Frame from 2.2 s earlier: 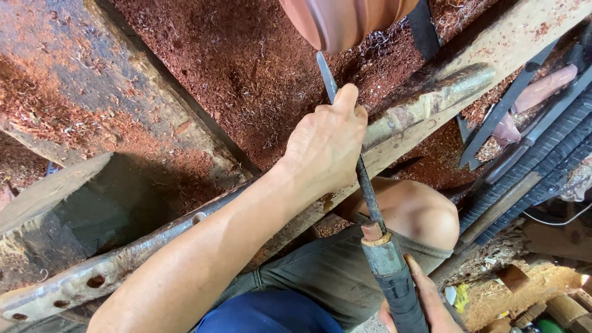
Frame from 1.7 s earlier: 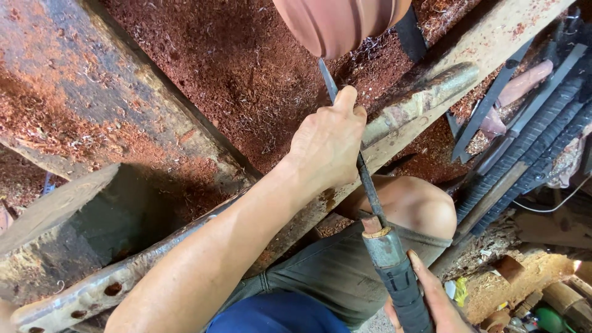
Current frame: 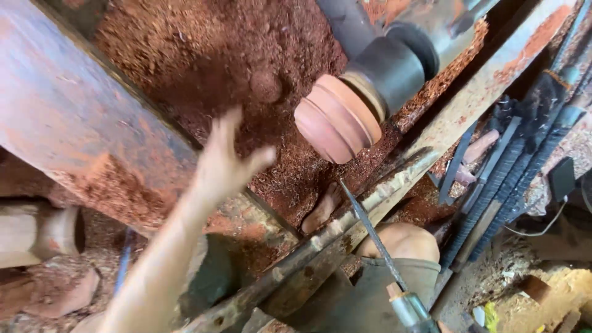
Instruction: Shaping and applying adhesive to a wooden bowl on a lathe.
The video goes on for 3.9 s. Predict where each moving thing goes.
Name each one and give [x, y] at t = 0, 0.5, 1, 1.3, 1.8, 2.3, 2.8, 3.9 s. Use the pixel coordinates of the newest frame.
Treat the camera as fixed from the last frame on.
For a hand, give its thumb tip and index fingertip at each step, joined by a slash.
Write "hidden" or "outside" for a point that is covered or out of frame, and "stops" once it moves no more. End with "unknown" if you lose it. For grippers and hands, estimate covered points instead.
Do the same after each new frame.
long turning chisel with dark wrapped handle: hidden hidden outside [308, 309] [271, 279] [262, 261] [263, 258] [269, 256]
notched tool rest bar on a wooden block: [250, 296] [264, 242] [162, 150] [205, 126] [186, 155] stops
left hand: [277, 160]/[239, 113] [300, 238]/[273, 223] [189, 172]/[169, 138] [200, 155]/[188, 112] [267, 162]/[313, 167] [263, 177]/[287, 162] [262, 181]/[289, 160] [266, 182]/[292, 159]

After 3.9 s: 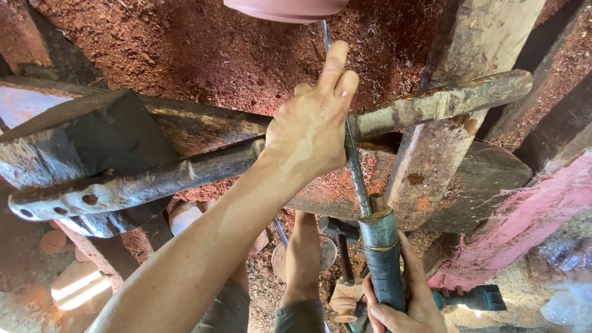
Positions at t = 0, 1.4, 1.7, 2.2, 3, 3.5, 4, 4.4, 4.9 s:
long turning chisel with dark wrapped handle: [377, 227] [380, 219] [376, 218] [373, 220] [386, 221] [390, 220] [385, 217] [371, 221] [377, 222]
left hand: [323, 136]/[341, 83] [323, 126]/[340, 76] [321, 127]/[339, 75] [317, 126]/[337, 76] [327, 130]/[342, 76] [332, 131]/[343, 71] [320, 131]/[336, 80] [311, 132]/[331, 79] [320, 138]/[335, 80]
right hand: [374, 313]/[398, 231] [379, 305]/[399, 222] [375, 303]/[394, 219] [371, 305]/[391, 221] [390, 307]/[406, 221] [394, 305]/[406, 217] [389, 309]/[398, 223] [377, 305]/[381, 225] [389, 306]/[388, 224]

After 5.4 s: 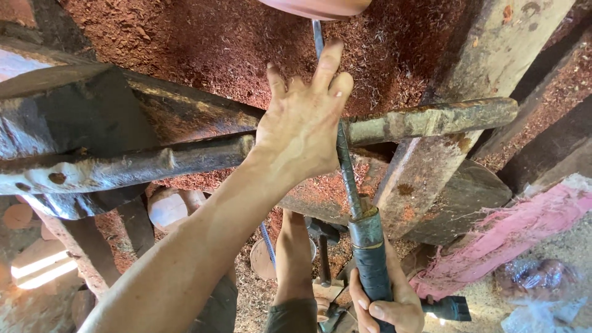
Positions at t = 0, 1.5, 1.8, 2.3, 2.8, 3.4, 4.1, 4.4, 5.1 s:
long turning chisel with dark wrapped handle: [365, 227] hidden outside outside outside hidden outside hidden hidden
notched tool rest bar on a wooden block: [167, 160] [167, 160] [167, 160] [167, 160] [167, 160] [167, 160] [167, 160] [167, 160] [181, 35]
left hand: [319, 143]/[333, 81] outside outside outside unknown

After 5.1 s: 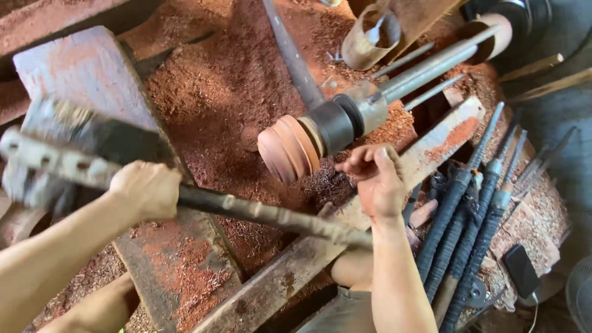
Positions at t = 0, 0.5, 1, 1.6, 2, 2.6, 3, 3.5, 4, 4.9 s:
notched tool rest bar on a wooden block: [180, 194] [220, 256] [213, 248] stops
reddish turned wooden bowl: [289, 149] [289, 149] [289, 149] [248, 121] stops
left hand: [165, 196]/[164, 191] [228, 267]/[222, 251] [240, 129]/[244, 136] [237, 121]/[254, 125] [241, 120]/[254, 122] [238, 121]/[253, 121] [235, 118]/[251, 121] [236, 120]/[253, 123] [232, 119]/[248, 121] [228, 114]/[253, 115]
right hand: [382, 151]/[370, 159] [374, 160]/[367, 163] [355, 184]/[344, 180] [336, 200]/[327, 192] [333, 202]/[326, 198] [338, 202]/[331, 199] [344, 208]/[334, 200] [347, 210]/[337, 197] [350, 210]/[342, 203] [314, 177]/[318, 166]

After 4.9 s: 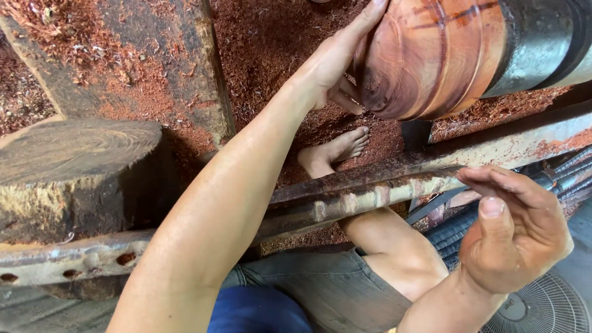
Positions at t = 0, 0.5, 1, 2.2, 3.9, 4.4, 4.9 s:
notched tool rest bar on a wooden block: [264, 224] [240, 236] [238, 230] [272, 167] stops
reddish turned wooden bowl: [430, 56] [438, 86] [415, 102] [407, 73] outside [422, 38] [408, 64]
small translucent glue bottle with long nozzle: hidden hidden hidden hidden [364, 86] [323, 92] [313, 77]
left hand: [373, 9]/[369, 24] [290, 271]/[268, 223] [272, 279]/[293, 204] [359, 239]/[369, 136] [391, 88]/[388, 10] [341, 95]/[343, 45] [338, 69]/[334, 24]
right hand: [490, 196]/[497, 179] [478, 75]/[499, 34] [480, 69]/[467, 53] [460, 13]/outside [380, 83]/[410, 40] unknown

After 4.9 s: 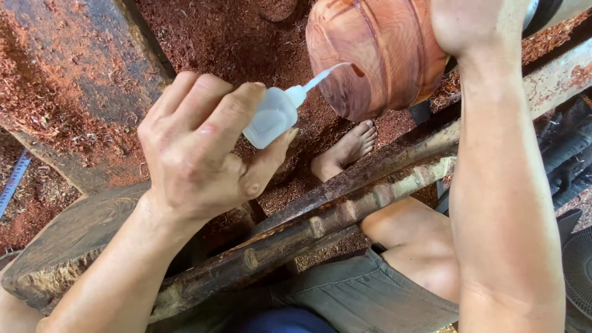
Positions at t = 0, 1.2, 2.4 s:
reddish turned wooden bowl: [377, 54] [414, 53] [428, 54]
small translucent glue bottle with long nozzle: [272, 117] [284, 121] [291, 118]
left hand: [286, 123]/[262, 89] [290, 138]/[277, 90] [297, 133]/[280, 97]
right hand: outside [513, 2]/[489, 9] outside

